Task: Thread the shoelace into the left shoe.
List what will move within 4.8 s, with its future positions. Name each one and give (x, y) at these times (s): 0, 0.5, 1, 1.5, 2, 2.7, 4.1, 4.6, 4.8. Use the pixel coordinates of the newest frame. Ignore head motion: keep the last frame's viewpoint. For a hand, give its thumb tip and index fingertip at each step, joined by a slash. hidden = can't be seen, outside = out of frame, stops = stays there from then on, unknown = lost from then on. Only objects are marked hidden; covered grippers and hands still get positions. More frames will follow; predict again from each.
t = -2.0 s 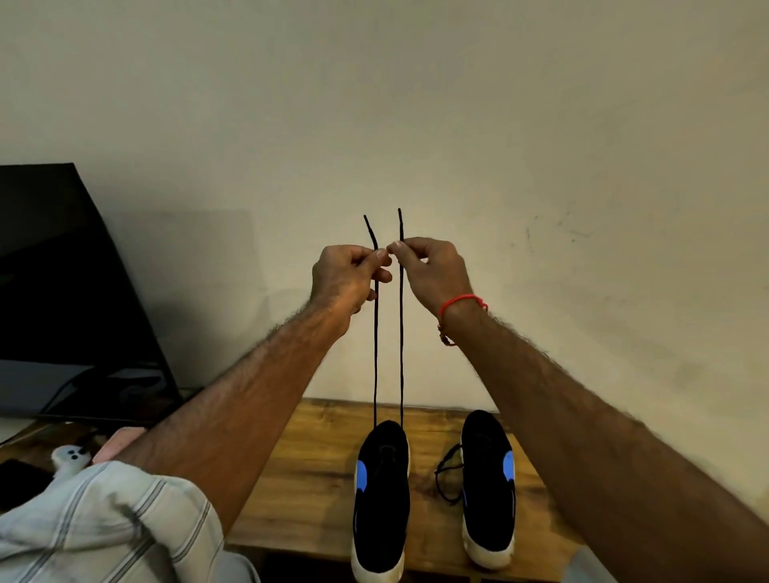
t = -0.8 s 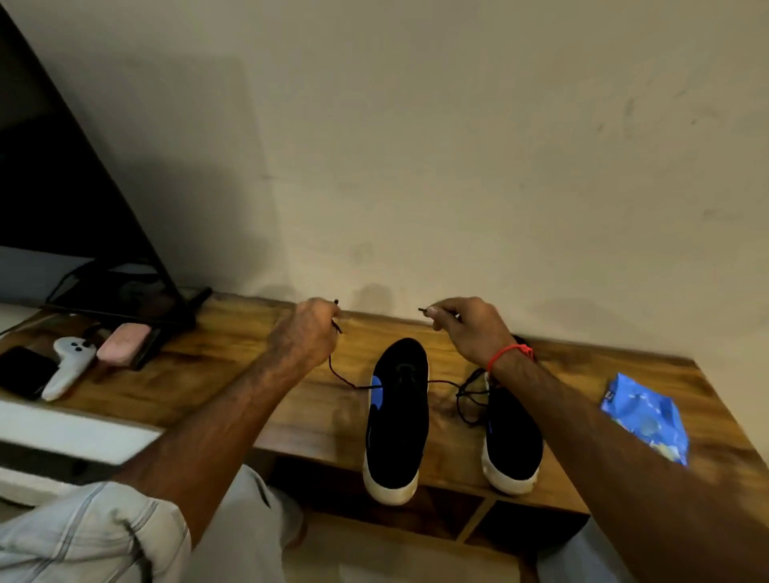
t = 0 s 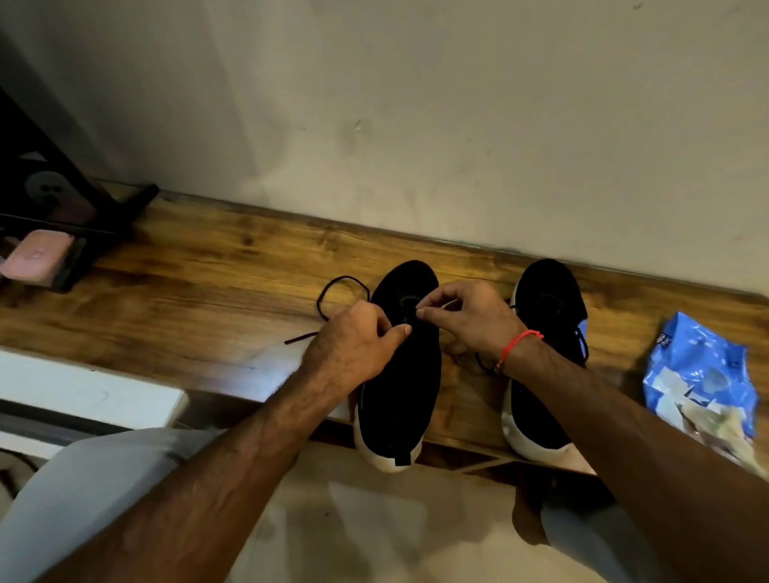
black shoelace: (402, 313) (391, 323) (390, 326) (396, 329) (394, 328) (349, 327) hidden (351, 335) (354, 341)
left hand: (411, 322)/(392, 337) (385, 318)/(390, 340) (376, 322)/(388, 330) (394, 318)/(399, 328) (388, 322)/(397, 329) (303, 244)/(319, 247) unknown
right hand: (417, 309)/(420, 311) (408, 327)/(415, 332) (397, 333)/(403, 331) (399, 332)/(409, 334) (401, 328)/(405, 330) (382, 332)/(402, 316) (448, 295)/(428, 284) (446, 310)/(439, 306) (427, 313)/(432, 305)

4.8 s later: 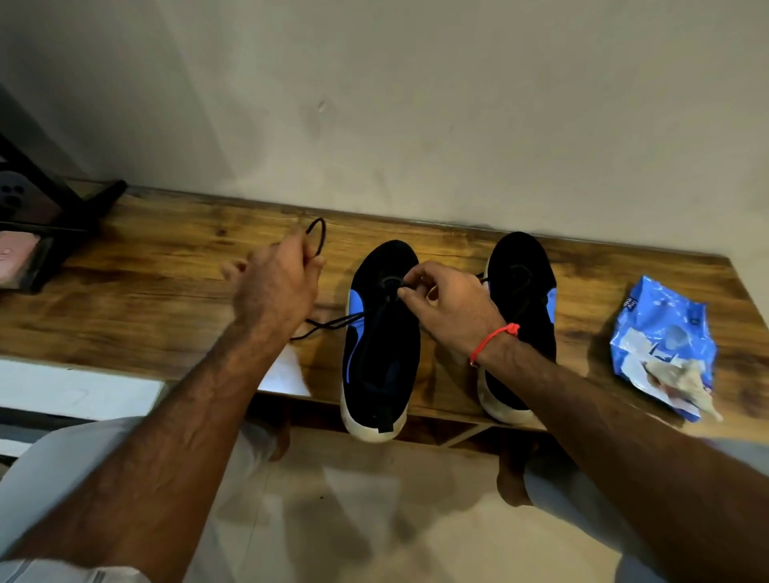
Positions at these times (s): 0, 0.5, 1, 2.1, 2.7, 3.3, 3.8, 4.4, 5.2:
black shoelace: (330, 321) (340, 319) (329, 312) (306, 321) (310, 320) (307, 321) (422, 302) (421, 303) (419, 307)
left hand: (323, 260)/(313, 257) (384, 276)/(386, 261) (296, 197)/(302, 188) (405, 303)/(398, 300) (401, 309)/(402, 307) (405, 314)/(404, 315) (403, 304)/(372, 290) (395, 295)/(368, 313) (376, 286)/(355, 315)
right hand: (399, 288)/(404, 281) (408, 253)/(406, 263) (394, 296)/(411, 290) (422, 303)/(414, 317) (420, 305)/(419, 309) (421, 309)/(420, 319) (498, 245)/(499, 255) (503, 255)/(506, 253) (457, 297)/(455, 295)

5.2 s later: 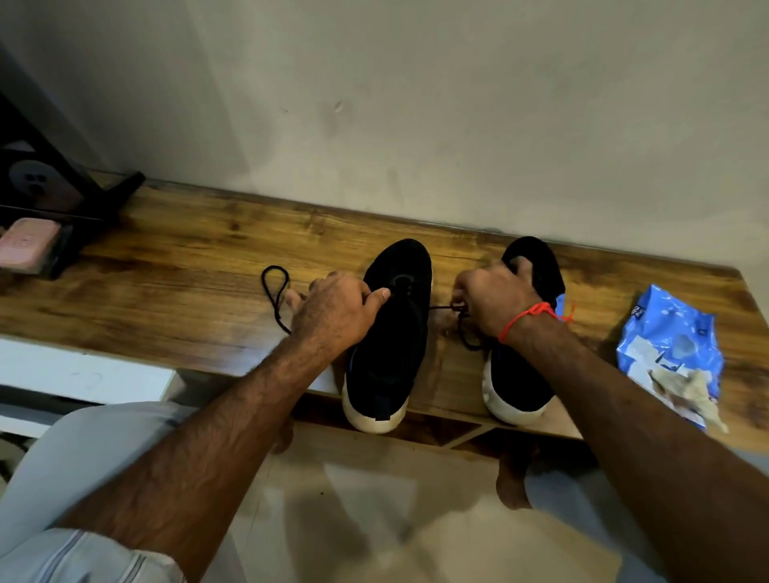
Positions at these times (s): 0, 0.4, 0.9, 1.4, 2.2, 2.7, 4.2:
black shoelace: (427, 308) (425, 303) (395, 297) (396, 298) (411, 202) (347, 235) (396, 161)
left hand: (386, 284)/(364, 312) (385, 282)/(368, 311) (375, 306)/(379, 308) (369, 300)/(369, 305) (394, 87)/(419, 120) (376, 102)/(399, 66) outside
right hand: (464, 298)/(463, 297) (446, 296)/(442, 297) (424, 289)/(417, 289) (431, 292)/(434, 297) (452, 73)/(439, 81) (458, 125)/(430, 105) (446, 48)/(437, 24)

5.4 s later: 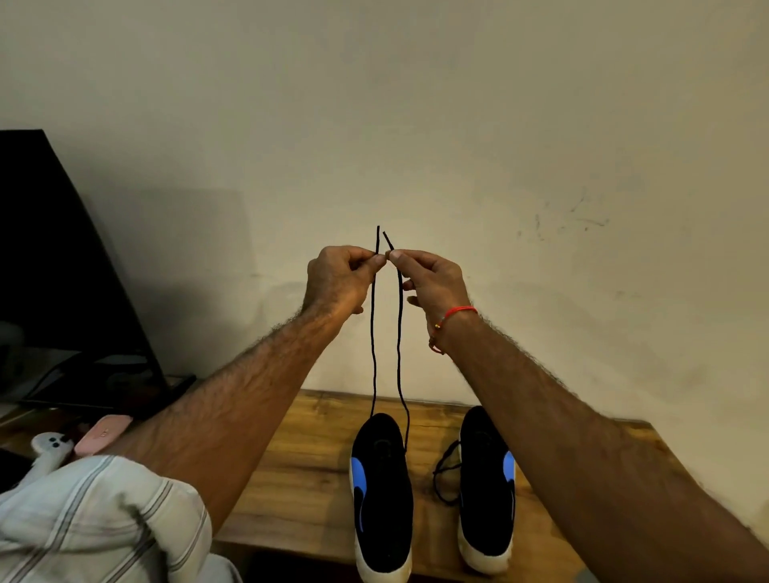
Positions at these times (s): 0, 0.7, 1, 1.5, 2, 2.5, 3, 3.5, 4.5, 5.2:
black shoelace: (374, 337) (380, 452) (381, 454) (379, 458) (383, 459) (383, 458) (382, 453) (392, 455) (382, 441) (380, 452)
left hand: (381, 251)/(375, 253) (365, 411)/(362, 421) (359, 422)/(358, 405) (357, 445)/(351, 477) (383, 455)/(369, 474) (372, 466)/(370, 473) (367, 475)/(365, 480) (365, 472)/(367, 475) (377, 424)/(387, 425) (374, 424)/(361, 432)
right hand: (393, 254)/(391, 256) (387, 415)/(395, 424) (395, 421)/(395, 417) (412, 437)/(431, 440) (409, 447)/(435, 461) (403, 461)/(420, 472) (404, 453)/(418, 469) (417, 434)/(421, 438) (398, 416)/(398, 429) (400, 434)/(395, 434)

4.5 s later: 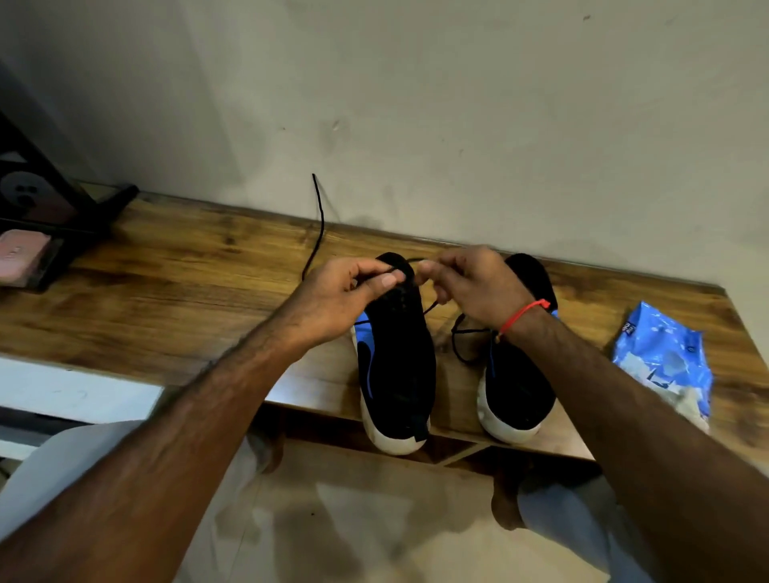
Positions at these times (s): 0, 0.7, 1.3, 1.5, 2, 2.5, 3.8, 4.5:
black shoelace: (396, 295) (392, 307) (386, 326) (388, 329) (387, 331) (383, 327) (333, 296) (329, 313)
left hand: (391, 272)/(407, 274) (385, 271)/(366, 280) (377, 328)/(379, 331) (380, 327)/(380, 329) (381, 329)/(382, 325) (374, 321)/(381, 328) (300, 238)/(314, 257) (343, 329)/(325, 304)
right hand: (422, 262)/(419, 279) (422, 286)/(413, 285) (399, 326)/(400, 324) (395, 332)/(401, 326) (391, 330)/(397, 325) (392, 330)/(393, 327) (382, 336)/(388, 312) (468, 280)/(445, 275)

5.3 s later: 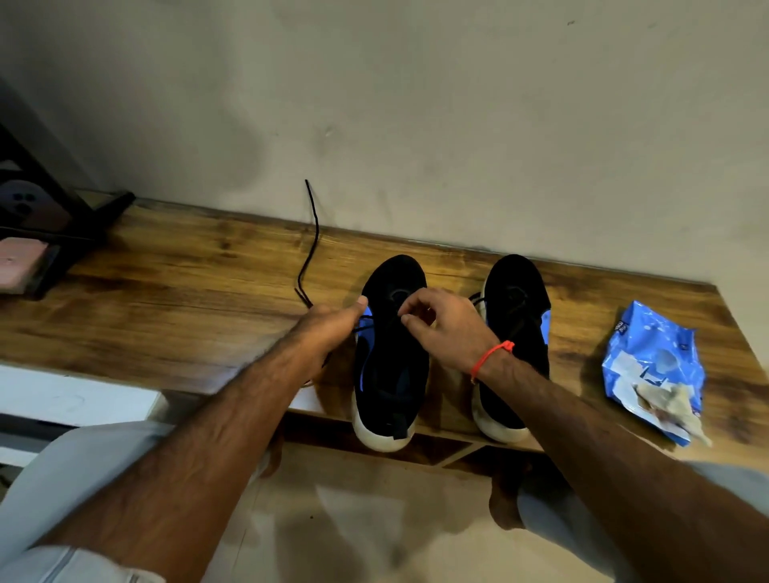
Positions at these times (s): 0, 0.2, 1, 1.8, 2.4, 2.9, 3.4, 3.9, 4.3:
black shoelace: (308, 295) (308, 295) (366, 290) (347, 287) (350, 307) (332, 304) (347, 332) (319, 325) (316, 314)
left hand: (365, 294)/(355, 318) (378, 300)/(361, 334) (380, 236)/(394, 244) (364, 219)/(378, 219) (350, 224)/(362, 223) (322, 199)/(322, 189) (387, 278)/(391, 280) (407, 318)/(406, 313) (409, 321)/(405, 311)
right hand: (404, 314)/(400, 313) (404, 316)/(401, 315) (390, 292)/(386, 296) (404, 306)/(408, 297) (416, 297)/(417, 298) (407, 291)/(410, 233) (399, 333)/(420, 326) (412, 325)/(417, 333) (417, 321)/(417, 330)

